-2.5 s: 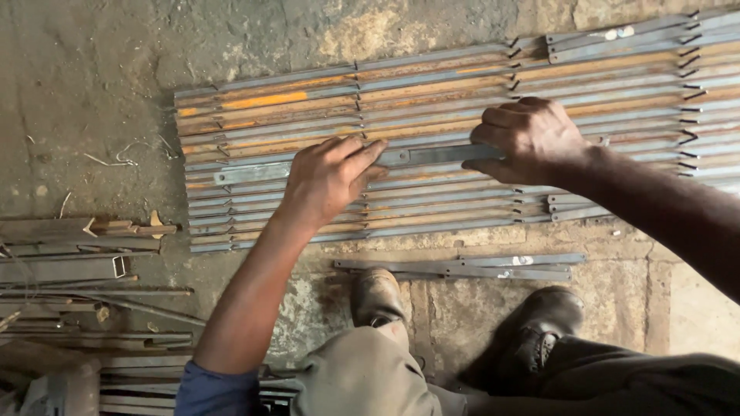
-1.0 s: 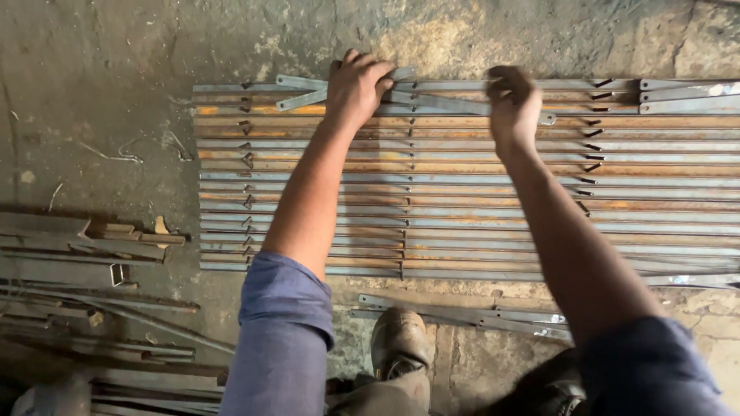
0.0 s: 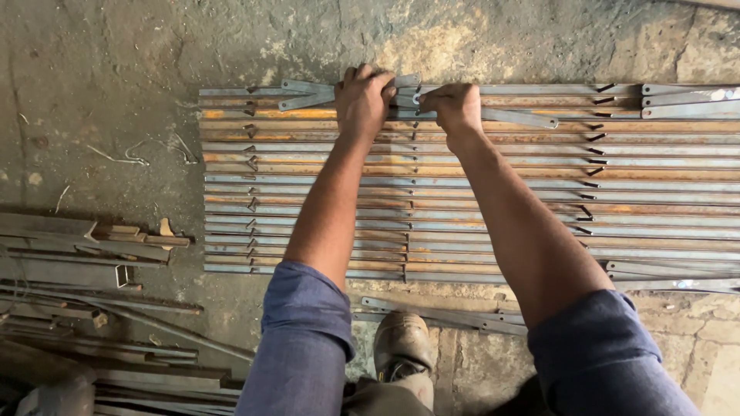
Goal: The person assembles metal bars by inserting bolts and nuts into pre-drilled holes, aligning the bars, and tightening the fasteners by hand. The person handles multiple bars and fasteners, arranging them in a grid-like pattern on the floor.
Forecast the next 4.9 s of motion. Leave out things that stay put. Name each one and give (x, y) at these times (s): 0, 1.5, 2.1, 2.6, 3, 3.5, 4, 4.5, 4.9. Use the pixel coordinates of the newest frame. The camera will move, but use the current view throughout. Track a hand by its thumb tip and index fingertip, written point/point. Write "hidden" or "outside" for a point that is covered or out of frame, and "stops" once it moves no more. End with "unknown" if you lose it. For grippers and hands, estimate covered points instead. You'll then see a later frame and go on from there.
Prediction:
riveted flat steel bar linkage: (474, 318) (463, 288) (427, 244) (427, 236) (432, 228) (443, 209) (436, 188) (416, 114) (404, 98)
left hand: (392, 88)/(391, 74) (475, 307)/(477, 281) (438, 264)/(435, 241) (435, 259)/(432, 234) (440, 248)/(435, 225) (442, 225)/(440, 200) (437, 202)/(429, 179) (411, 125)/(399, 92) (393, 106)/(392, 90)
right hand: (425, 104)/(423, 98) (538, 197)/(536, 193) (508, 251)/(488, 226) (502, 249)/(491, 220) (495, 204)/(493, 210) (499, 222)/(482, 200) (485, 191)/(474, 176) (458, 93)/(452, 78) (440, 78)/(425, 51)

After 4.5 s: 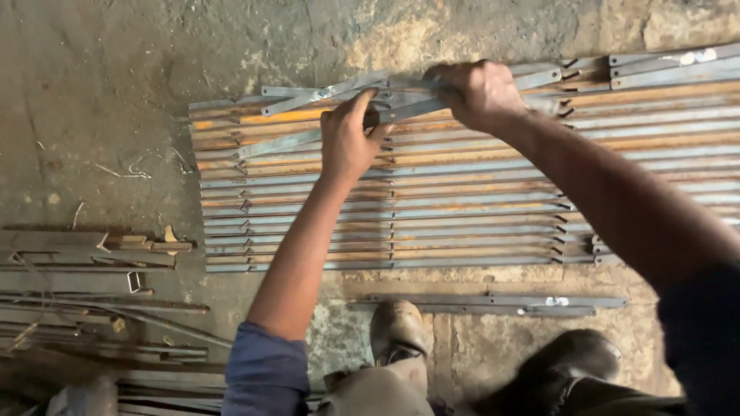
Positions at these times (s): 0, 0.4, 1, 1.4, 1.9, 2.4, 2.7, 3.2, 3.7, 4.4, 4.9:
riveted flat steel bar linkage: (399, 113) (388, 97) (391, 89) (390, 93) (385, 94) (385, 94) (388, 97) (388, 95) (391, 92) (387, 86) (390, 91)
left hand: (391, 125)/(376, 93) (376, 106)/(373, 91) (379, 100)/(374, 88) (378, 102)/(375, 91) (375, 82)/(386, 53) (371, 82)/(379, 50) (373, 77)/(381, 53) (373, 73)/(379, 57) (378, 72)/(381, 55) (355, 94)/(351, 79) (357, 92)/(351, 94)
right hand: (436, 91)/(428, 76) (421, 76)/(404, 50) (424, 60)/(410, 37) (424, 64)/(408, 40) (421, 87)/(400, 70) (423, 86)/(401, 75) (423, 91)/(402, 77) (429, 58)/(417, 47) (430, 39)/(425, 32) (452, 81)/(442, 67) (433, 100)/(433, 81)

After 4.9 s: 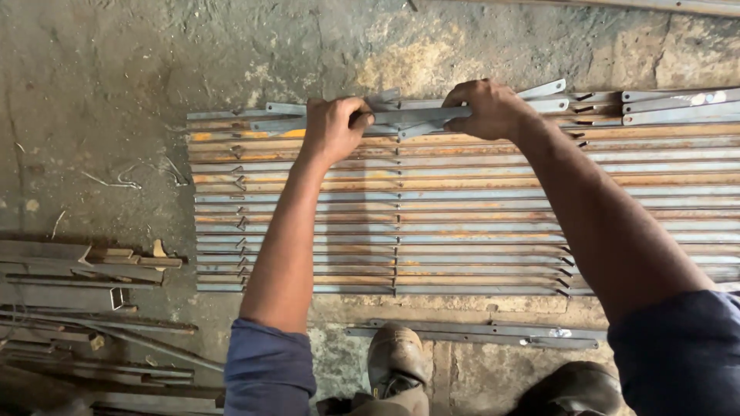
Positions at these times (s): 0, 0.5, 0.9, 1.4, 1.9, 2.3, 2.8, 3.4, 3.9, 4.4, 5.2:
left hand: (372, 115)/(366, 116) (374, 119)/(368, 120) (371, 118)/(368, 116) (372, 116)/(370, 113) (375, 121)/(362, 99) (384, 88)/(384, 78) (383, 96)/(389, 92) (383, 103)/(383, 92) (388, 103)/(396, 99) (382, 115)/(367, 92) (293, 148)/(287, 108)
right hand: (447, 126)/(446, 107) (448, 103)/(448, 99) (442, 97)/(442, 95) (440, 103)/(444, 103) (441, 99)/(440, 94) (410, 104)/(407, 95) (412, 107)/(411, 96) (419, 101)/(421, 99) (423, 93)/(423, 96) (428, 110)/(433, 93) (523, 130)/(509, 98)

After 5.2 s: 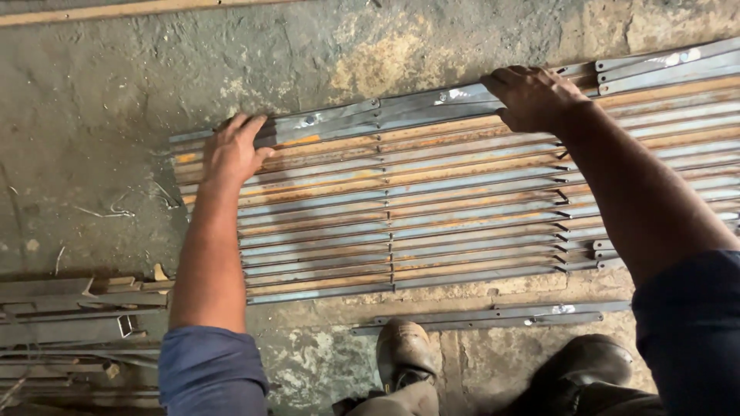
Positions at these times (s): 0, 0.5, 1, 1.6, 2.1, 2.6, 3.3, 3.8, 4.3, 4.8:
riveted flat steel bar linkage: (377, 112) (376, 116) (487, 147) stops
riveted flat steel bar linkage: (496, 313) (496, 313) (496, 313) (496, 313) (467, 310) (481, 295) (467, 243) (358, 200) (325, 238) (332, 271)
left hand: (274, 154)/(262, 114) (279, 155)/(264, 115) (379, 150)/(376, 111) (420, 309)/(428, 283) (419, 319)/(425, 292) (448, 287)/(439, 280) (432, 254)/(403, 239) (324, 222)/(297, 221) (304, 271)/(284, 273) (310, 301)/(292, 308)
right hand: (501, 109)/(484, 77) (497, 108)/(468, 67) outside (561, 315)/(547, 287) (563, 315)/(554, 294) (565, 298)/(556, 287) outside (610, 381)/(605, 364) (682, 354)/(686, 342) (678, 291)/(733, 301)

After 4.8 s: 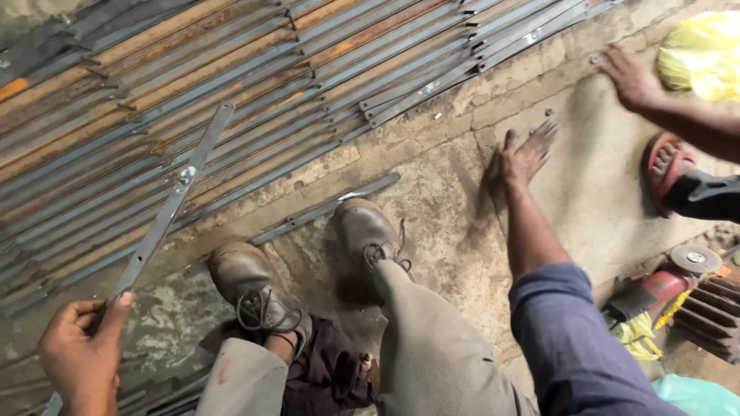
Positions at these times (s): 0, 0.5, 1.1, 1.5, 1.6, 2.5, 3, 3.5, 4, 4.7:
riveted flat steel bar linkage: (139, 258) (134, 265) (135, 260) (215, 244) (190, 373) hidden outside outside outside outside
left hand: (126, 300)/(111, 315) (134, 300)/(105, 314) (183, 290)/(160, 260) outside outside unknown
right hand: (509, 131)/(551, 122) (421, 166)/(447, 136) (241, 261)/(214, 224) (283, 242)/(284, 220) (308, 316)/(298, 290) outside outside (483, 410)/(468, 390) outside (168, 413)/(72, 408)

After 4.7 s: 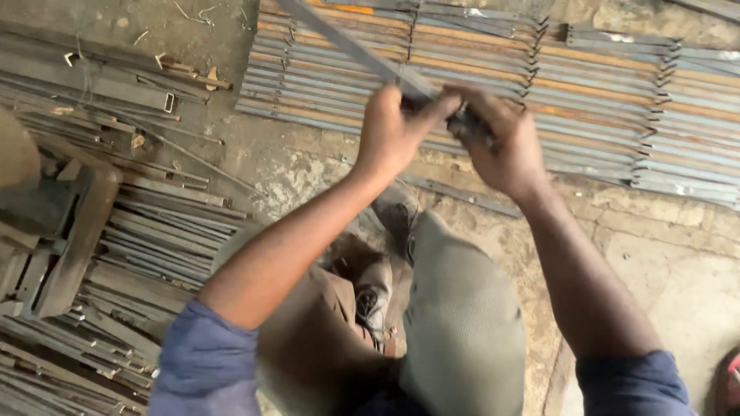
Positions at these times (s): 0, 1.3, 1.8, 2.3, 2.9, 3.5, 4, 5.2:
riveted flat steel bar linkage: (434, 98) (382, 102) (384, 115) stops
small metal washer: hidden hidden hidden hidden (560, 232) (533, 200) (410, 138) (380, 127)
left hand: (454, 104)/(438, 111) (373, 118)/(374, 106) (371, 129)/(373, 116) (372, 124)/(374, 96) (352, 100)/(345, 78) (361, 97)/(355, 85) (404, 138)/(403, 137) (382, 125)/(376, 126)
right hand: (453, 129)/(454, 87) (422, 132)/(407, 125) (430, 140)/(404, 138) (431, 139)/(407, 131) (552, 233)/(551, 229) (534, 195)/(535, 188) (415, 140)/(417, 131) (447, 166)/(445, 158)

